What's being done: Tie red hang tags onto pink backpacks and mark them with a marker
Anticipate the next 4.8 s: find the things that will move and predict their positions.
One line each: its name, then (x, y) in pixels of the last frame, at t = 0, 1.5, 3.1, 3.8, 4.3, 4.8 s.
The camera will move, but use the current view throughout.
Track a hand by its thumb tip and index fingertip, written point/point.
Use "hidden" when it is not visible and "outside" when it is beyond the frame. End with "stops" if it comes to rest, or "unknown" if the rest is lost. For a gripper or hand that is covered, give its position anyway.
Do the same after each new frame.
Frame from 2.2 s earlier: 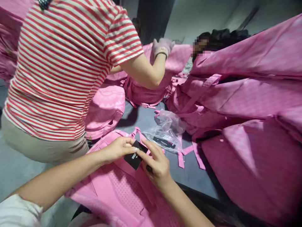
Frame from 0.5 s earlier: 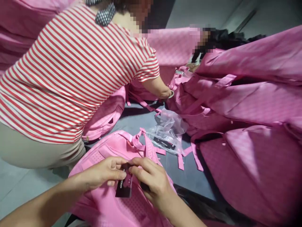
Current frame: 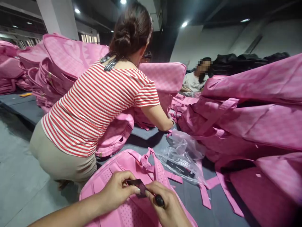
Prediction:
pink backpack: (132, 192) (137, 209) (138, 195) stops
black hang tag: (137, 187) (143, 179) (164, 163) (192, 149) (192, 154) (175, 150)
dark marker pen: (158, 199) (155, 188) (180, 176) (206, 157) (207, 163) (193, 160)
left hand: (141, 191)/(136, 190) (125, 181)/(125, 174) (107, 144)/(109, 138) unknown
right hand: (146, 190)/(144, 200) (153, 185)/(147, 185) (171, 169)/(171, 173) (200, 154)/(199, 154) (200, 159)/(199, 160) (183, 157)/(183, 157)

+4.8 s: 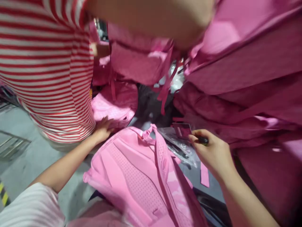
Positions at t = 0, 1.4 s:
pink backpack: (139, 180) (125, 164)
dark marker pen: (202, 140) (152, 152)
left hand: (112, 129)/(111, 121) (115, 140)/(114, 135)
right hand: (190, 138)/(190, 137) (134, 147)/(132, 150)

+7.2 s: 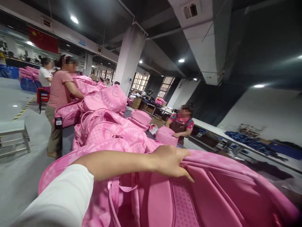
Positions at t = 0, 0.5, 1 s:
pink backpack: (203, 192) (172, 156) (162, 145)
dark marker pen: hidden outside (179, 213)

